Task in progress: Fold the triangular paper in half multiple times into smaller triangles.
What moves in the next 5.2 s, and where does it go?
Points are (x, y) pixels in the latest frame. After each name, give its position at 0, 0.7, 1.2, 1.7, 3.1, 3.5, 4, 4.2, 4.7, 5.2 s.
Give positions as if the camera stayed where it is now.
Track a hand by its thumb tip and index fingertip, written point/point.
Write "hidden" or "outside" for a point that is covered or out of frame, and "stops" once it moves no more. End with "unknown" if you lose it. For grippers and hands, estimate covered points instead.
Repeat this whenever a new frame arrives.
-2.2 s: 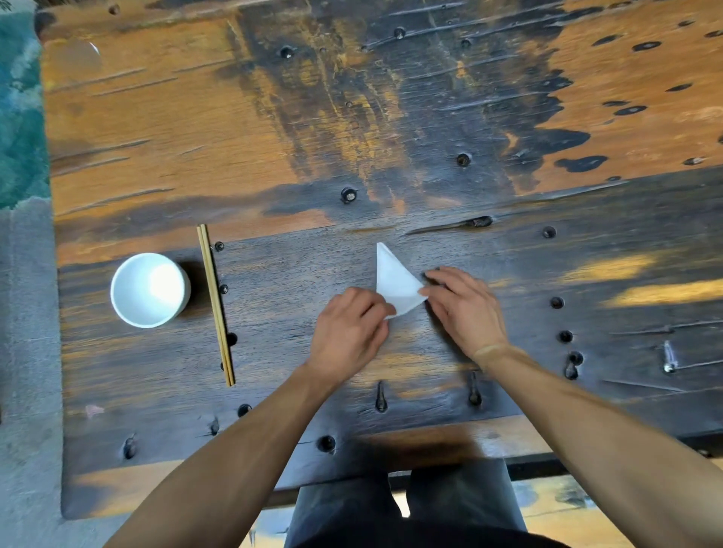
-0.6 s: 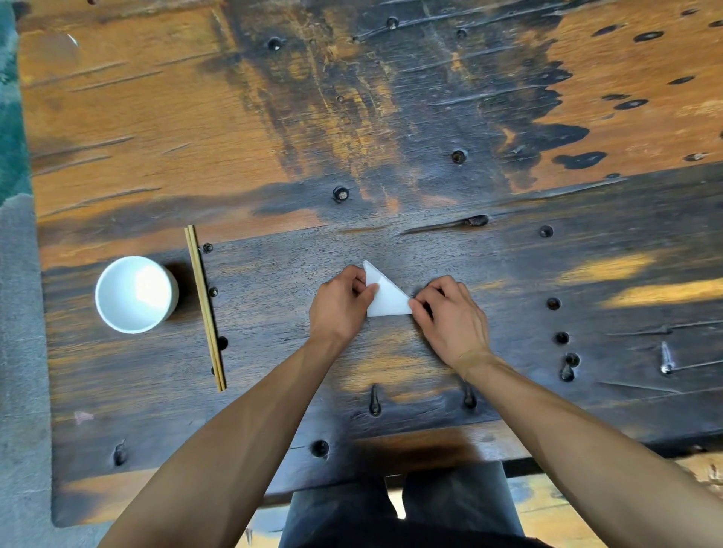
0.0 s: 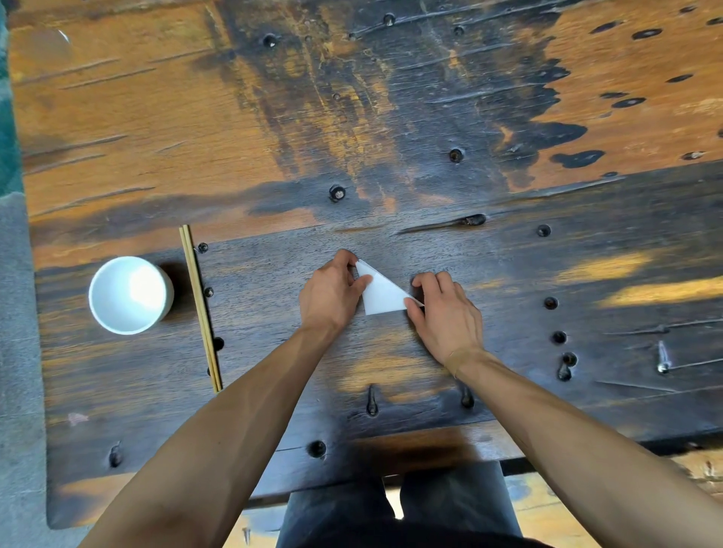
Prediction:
white folded paper triangle: (382, 292) (380, 291) (382, 293) (374, 290) (377, 289) (379, 290) (374, 277) (373, 277) (376, 289) (375, 288)
left hand: (367, 272)/(354, 261) (366, 269)/(351, 256) (367, 270)/(349, 256) (353, 268)/(345, 258) (360, 346)/(354, 303) (386, 316)/(376, 272) (386, 339)/(379, 292) (395, 340)/(384, 292) (355, 352)/(350, 308) (365, 306)/(352, 261)
right hand: (412, 299)/(419, 287) (399, 347)/(407, 299) (421, 355)/(428, 309) (377, 343)/(383, 295) (389, 345)/(395, 294) stops

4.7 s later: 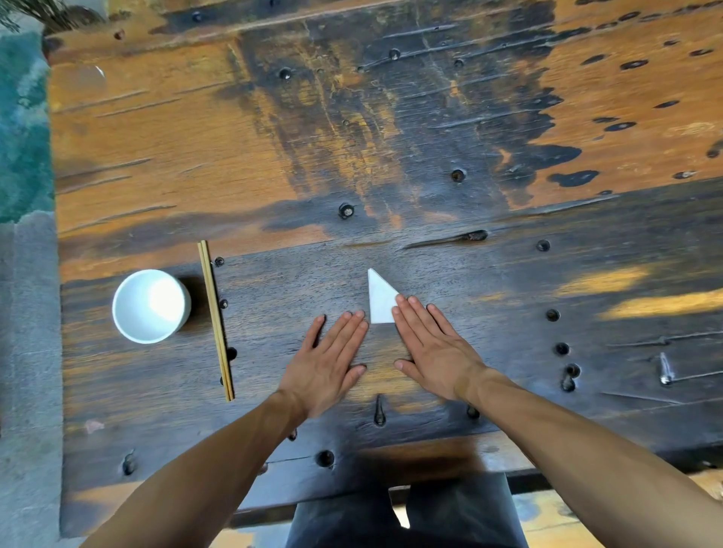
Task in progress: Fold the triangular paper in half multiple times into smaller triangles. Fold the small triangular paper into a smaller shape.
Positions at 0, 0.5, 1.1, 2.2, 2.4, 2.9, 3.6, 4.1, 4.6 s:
white folded paper triangle: (383, 301) (382, 300) (384, 302) (398, 307) (388, 306) (388, 309) (391, 315) (397, 304) (398, 308)
left hand: (363, 363)/(358, 319) (373, 317)/(360, 274) (388, 326)/(376, 263) (385, 315)/(393, 291) (377, 297)/(390, 278) (364, 297)/(375, 286) (372, 308)/(376, 283) (386, 309)/(385, 295) (385, 305)/(387, 298)
right hand: (397, 357)/(401, 307) (398, 356)/(400, 305) (400, 356)/(400, 305) (414, 336)/(411, 317) (415, 329)/(410, 312) (394, 317)/(405, 301) (397, 313)/(398, 315) stops

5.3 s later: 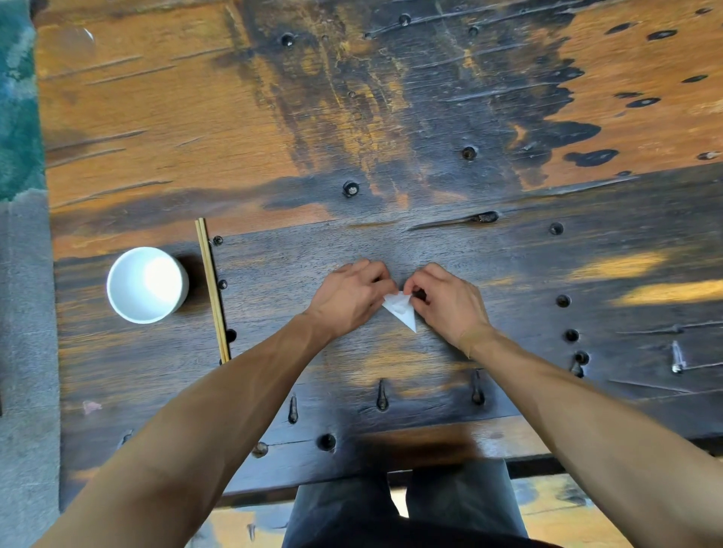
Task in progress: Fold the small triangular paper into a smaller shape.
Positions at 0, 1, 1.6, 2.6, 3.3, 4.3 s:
left hand: (385, 294)/(390, 289) (399, 320)/(404, 305) (403, 332)/(408, 316) (407, 325)/(406, 326) (404, 341)/(409, 326) (384, 362)/(397, 323)
right hand: (413, 298)/(407, 293) (429, 348)/(419, 335) (446, 359)/(421, 339) (450, 369)/(421, 340) (450, 373)/(421, 341) (444, 367)/(420, 332)

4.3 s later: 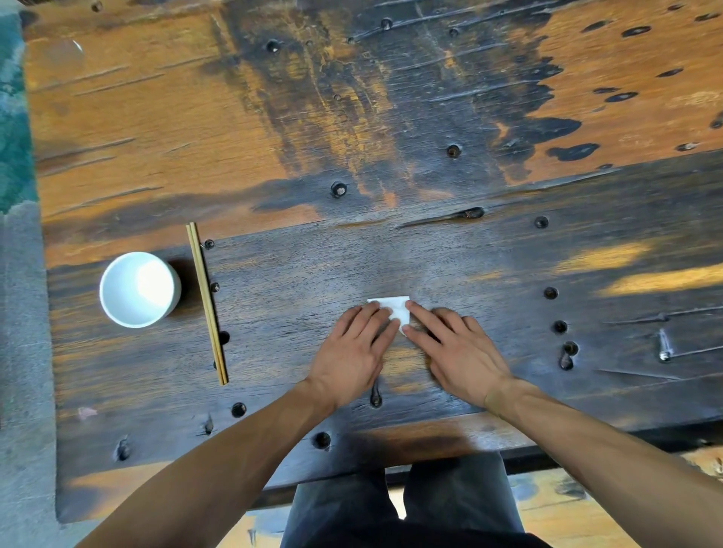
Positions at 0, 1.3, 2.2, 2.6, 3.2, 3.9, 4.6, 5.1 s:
left hand: (377, 359)/(388, 321) (376, 350)/(387, 317) (382, 350)/(393, 302) (372, 340)/(377, 294) (391, 339)/(385, 294) (393, 342)/(385, 295) (391, 339)/(385, 294) (362, 324)/(357, 281)
right hand: (436, 362)/(411, 328) (430, 359)/(409, 324) (428, 360)/(411, 325) (428, 364)/(403, 317) (441, 372)/(412, 334) (417, 339)/(401, 299) (409, 353)/(403, 307) (416, 359)/(407, 313)

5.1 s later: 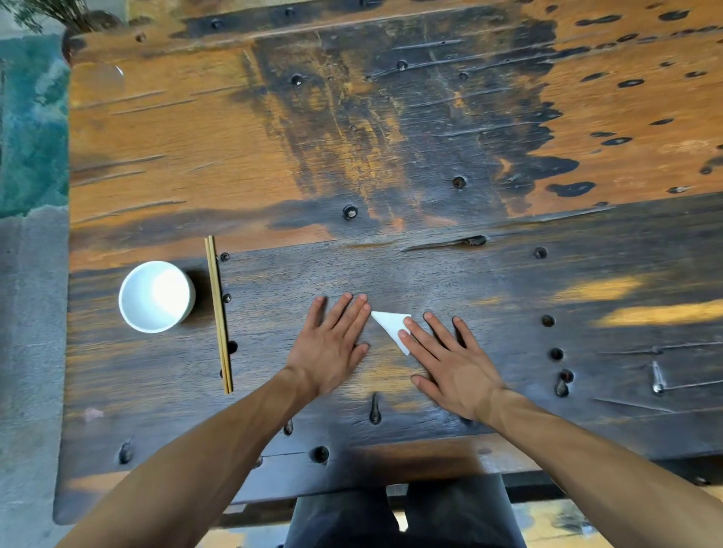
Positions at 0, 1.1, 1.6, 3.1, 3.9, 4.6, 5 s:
white folded paper triangle: (394, 327) (399, 327) (397, 330) (391, 335) (391, 331) (340, 301) (292, 306)
left hand: (366, 340)/(363, 300) (383, 349)/(387, 309) (383, 350)/(386, 310) (383, 352)/(386, 312) (386, 321)/(382, 311) (343, 311)/(337, 303) (291, 325)/(285, 321)
right hand: (415, 378)/(409, 332) (426, 390)/(415, 347) (411, 371)/(402, 328) (398, 321)/(402, 307) (394, 329)/(393, 316) (350, 300)/(351, 305) (301, 306)/(305, 305)

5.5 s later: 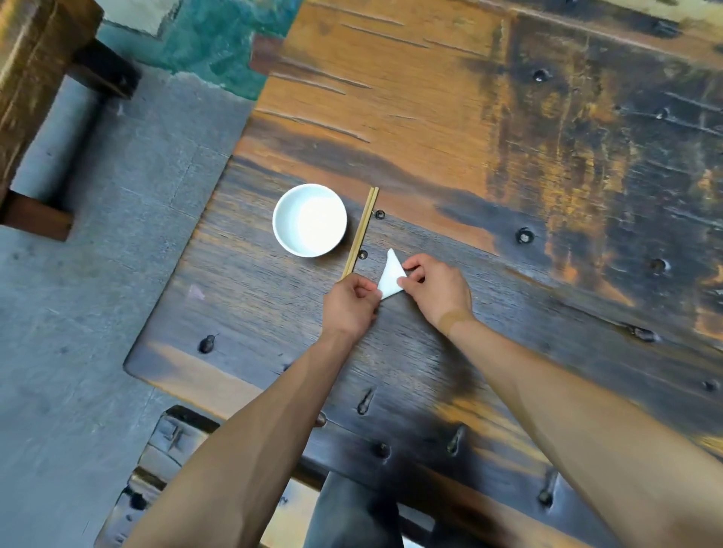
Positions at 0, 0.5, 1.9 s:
left hand: (376, 292)/(376, 292) (373, 283)/(368, 284) (378, 331)/(377, 290)
right hand: (401, 277)/(402, 266) (395, 275)/(393, 247) (391, 294)/(400, 250)

